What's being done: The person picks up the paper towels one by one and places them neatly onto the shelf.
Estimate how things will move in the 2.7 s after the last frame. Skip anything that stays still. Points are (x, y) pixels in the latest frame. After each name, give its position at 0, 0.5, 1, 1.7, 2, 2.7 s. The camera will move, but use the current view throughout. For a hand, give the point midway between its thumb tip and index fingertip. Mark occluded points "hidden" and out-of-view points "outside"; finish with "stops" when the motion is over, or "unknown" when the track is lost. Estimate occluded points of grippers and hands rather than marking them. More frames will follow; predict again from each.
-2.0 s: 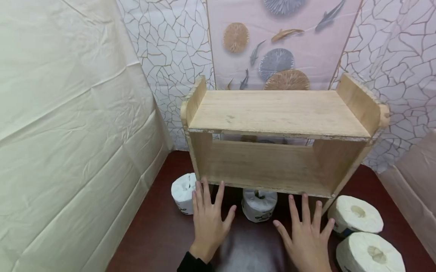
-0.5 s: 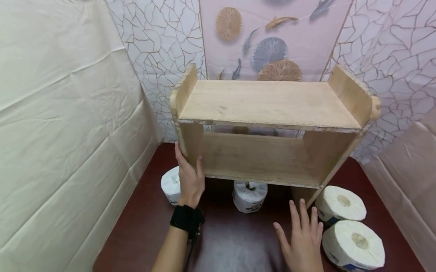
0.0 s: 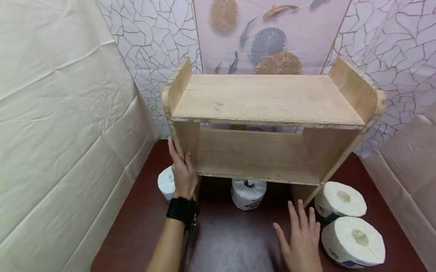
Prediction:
right hand: (285, 211) (297, 219) (295, 226) (317, 227) (333, 228) (346, 234)

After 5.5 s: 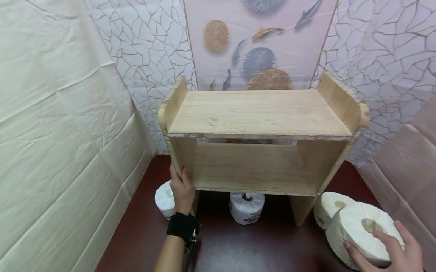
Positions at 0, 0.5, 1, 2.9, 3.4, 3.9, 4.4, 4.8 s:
cream wrapped paper roll with brown band: hidden (370, 215) (374, 205) (359, 144) (348, 117) (330, 95) (317, 93) (316, 93)

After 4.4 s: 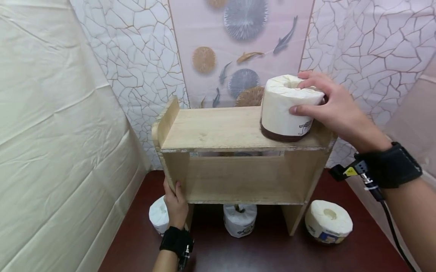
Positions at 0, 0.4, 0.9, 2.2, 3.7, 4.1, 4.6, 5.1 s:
cream wrapped paper roll with brown band: (290, 108) (289, 108) (288, 109) (286, 108) (289, 98) (283, 99) (286, 100) (284, 104)
right hand: (296, 100) (297, 102) (300, 95) (274, 93) (283, 81) (282, 84) (288, 88) (285, 94)

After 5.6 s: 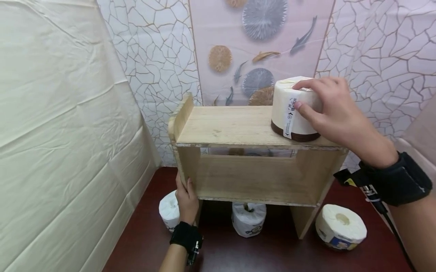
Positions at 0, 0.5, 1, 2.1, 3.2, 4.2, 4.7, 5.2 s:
right hand: (298, 98) (296, 83) (284, 88) (283, 92) (285, 90) (293, 92) stops

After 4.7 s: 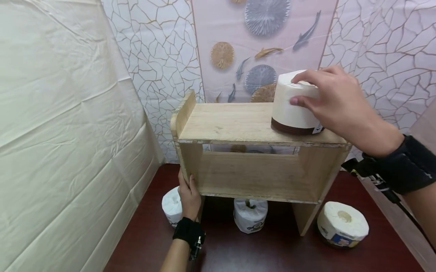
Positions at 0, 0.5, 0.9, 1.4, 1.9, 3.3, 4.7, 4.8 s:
right hand: (295, 92) (296, 93) (303, 93) (303, 97) (302, 99) (290, 90) (286, 82) (287, 81)

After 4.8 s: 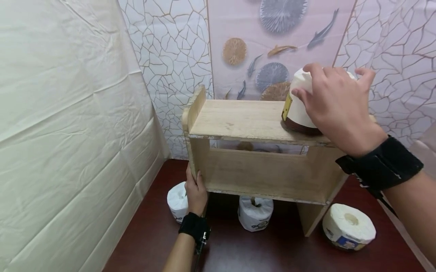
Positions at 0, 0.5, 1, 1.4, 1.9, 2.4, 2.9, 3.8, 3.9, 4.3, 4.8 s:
right hand: (304, 79) (312, 83) (319, 86) (321, 88) (318, 91) (315, 80) (300, 86) (306, 87) (307, 87) (304, 83) (306, 81)

